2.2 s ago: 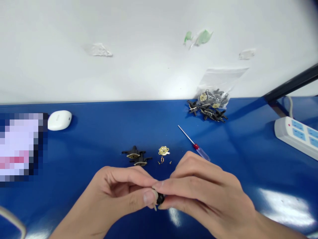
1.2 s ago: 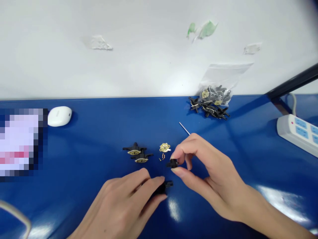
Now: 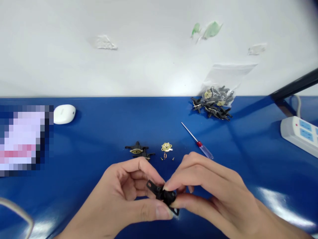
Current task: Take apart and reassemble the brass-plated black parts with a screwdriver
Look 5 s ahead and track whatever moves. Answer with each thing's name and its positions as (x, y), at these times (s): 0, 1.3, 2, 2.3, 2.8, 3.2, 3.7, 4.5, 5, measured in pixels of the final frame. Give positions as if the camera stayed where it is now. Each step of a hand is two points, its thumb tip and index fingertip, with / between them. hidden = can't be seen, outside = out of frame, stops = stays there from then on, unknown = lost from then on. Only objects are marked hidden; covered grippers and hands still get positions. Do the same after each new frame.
black plastic housing with mounting tabs: (162, 197) (161, 180) (159, 179) (158, 180) (158, 179) stops
small black plastic rotor: (169, 197) (163, 184) (160, 180) stops
small copper contact clip: (165, 156) (165, 156) hidden hidden hidden (171, 165) (170, 175) (157, 179) hidden
left hand: (173, 215)/(162, 191) (168, 194)/(164, 175) (170, 179)/(162, 162) (169, 181)/(160, 157) (167, 177)/(161, 159) (167, 185)/(165, 166) (168, 192)/(165, 168) (170, 184)/(172, 163) (169, 181)/(172, 172)
right hand: (172, 210)/(167, 193) (167, 194)/(163, 192) (176, 156)/(165, 154) (172, 156)/(166, 158) (174, 156)/(171, 161) (174, 169)/(176, 169) (170, 172)/(180, 166) (166, 174)/(160, 180) (164, 176)/(163, 178)

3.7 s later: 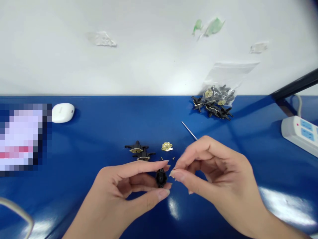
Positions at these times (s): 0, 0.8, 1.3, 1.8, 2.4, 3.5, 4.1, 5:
black plastic housing with mounting tabs: (161, 178) (159, 178) (160, 178) (160, 180) (163, 180) (163, 180) (165, 183) (163, 175)
small black plastic rotor: (161, 178) (159, 178) (160, 178) (160, 180) (163, 180) (163, 180) (165, 183) hidden
small copper contact clip: (171, 175) (157, 179) hidden hidden (162, 180) (162, 180) (165, 184) hidden
brass-colored cover plate: (167, 146) (167, 146) (167, 146) (167, 146) (167, 146) (169, 148) (176, 152) (165, 179)
left hand: (169, 193)/(166, 168) (171, 184)/(173, 163) (170, 182)/(173, 172) (172, 186)/(173, 166) (173, 190)/(173, 170) (172, 191)/(169, 172) (177, 193)/(173, 176) (173, 190)/(169, 166)
right hand: (172, 172)/(182, 166) (167, 174)/(161, 180) (165, 176)/(163, 178) (163, 177)/(165, 177) (162, 174)/(163, 175) (172, 150)/(171, 150) (175, 153)/(175, 153) (163, 171)/(165, 176)

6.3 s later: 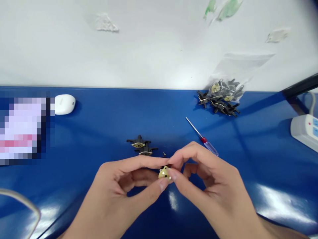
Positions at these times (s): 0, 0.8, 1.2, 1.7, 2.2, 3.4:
black plastic housing with mounting tabs: (163, 172) (166, 179) (162, 176) (162, 176) (159, 173) (155, 161)
brass-colored cover plate: (165, 175) (166, 176) (163, 174) (162, 173) (160, 170) (157, 165)
screwdriver with red and clear handle: (203, 139) (203, 139) (199, 133) (197, 139) (199, 149) (220, 176)
tiny screw: (177, 154) (177, 154) (177, 154) (177, 154) (177, 154) (164, 190)
left hand: (171, 179)/(170, 157) (174, 178)/(174, 167) (168, 174)/(167, 162) (169, 174)/(165, 162) (167, 171)/(164, 161) (161, 163)/(159, 156)
right hand: (168, 172)/(169, 172) (169, 169)/(173, 167) (203, 136)/(206, 133) (198, 140)/(199, 143) (198, 145)/(197, 148) (246, 167)/(220, 171)

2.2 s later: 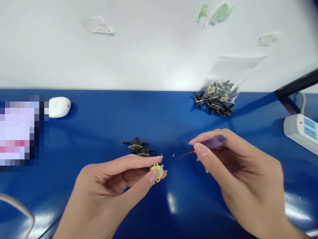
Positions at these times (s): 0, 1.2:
black plastic housing with mounting tabs: (156, 175) (151, 163)
brass-colored cover plate: (157, 173) (153, 167)
screwdriver with red and clear handle: (194, 150) (213, 177)
tiny screw: (173, 155) (158, 194)
left hand: (163, 174)/(160, 163) (157, 165)/(155, 158)
right hand: (194, 147)/(192, 150) (236, 169)/(213, 172)

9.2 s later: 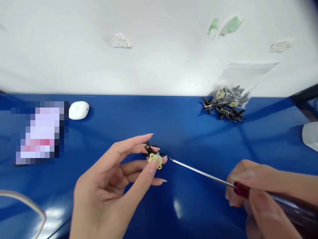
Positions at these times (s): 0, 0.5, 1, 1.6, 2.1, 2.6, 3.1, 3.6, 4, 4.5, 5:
black plastic housing with mounting tabs: (152, 155) (162, 165) (157, 164) (169, 189) (177, 192) (173, 194) (160, 168) (160, 163) (161, 167) (160, 171) (165, 179)
brass-colored cover plate: (155, 161) (160, 166) (158, 164) (171, 192) (177, 196) (175, 196) (160, 173) (160, 168) (166, 170) (166, 172) (171, 178)
screwdriver with red and clear handle: hidden (253, 176) (238, 174) (195, 204) (196, 204) (196, 204) (210, 166) (210, 160) (207, 158) (206, 155) (233, 163)
tiny screw: (170, 159) (170, 159) (170, 159) (170, 159) (170, 159) (170, 159) (170, 159) (170, 159) (170, 159) (174, 156) (180, 169)
left hand: (161, 159)/(152, 139) (167, 171)/(155, 160) (170, 171)/(160, 160) (191, 206)/(182, 189) (187, 199)/(185, 195) unknown

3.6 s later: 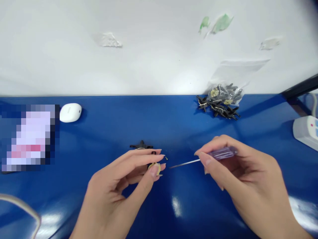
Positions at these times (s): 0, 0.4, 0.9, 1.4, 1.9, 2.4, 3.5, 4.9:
black plastic housing with mounting tabs: (154, 165) (155, 168) (155, 173) (160, 180) (158, 182) (155, 180) (156, 180) (160, 182)
brass-colored cover plate: (155, 169) (160, 172) (160, 173) (165, 179) (166, 181) (167, 179) (169, 180) (169, 185)
screwdriver with red and clear handle: (203, 159) (200, 157) (199, 155) (224, 162) (222, 167) (222, 169) (224, 178) (236, 184)
tiny screw: (166, 158) (166, 158) (167, 158) (171, 172) (167, 180) (167, 178) (171, 179) (170, 183)
left hand: (160, 167)/(165, 163) (166, 173)/(157, 148) (167, 176)/(163, 175) (173, 181)/(170, 163) (175, 184)/(175, 181) (172, 181)/(174, 180) (173, 179)/(176, 183) (177, 195)/(173, 180)
right hand: (198, 153)/(200, 163) (203, 148)/(197, 161) (201, 150)/(195, 159) (225, 149)/(213, 156) (231, 150)/(217, 166) (231, 159)/(215, 169) (235, 170)/(216, 179) (257, 180)/(230, 189)

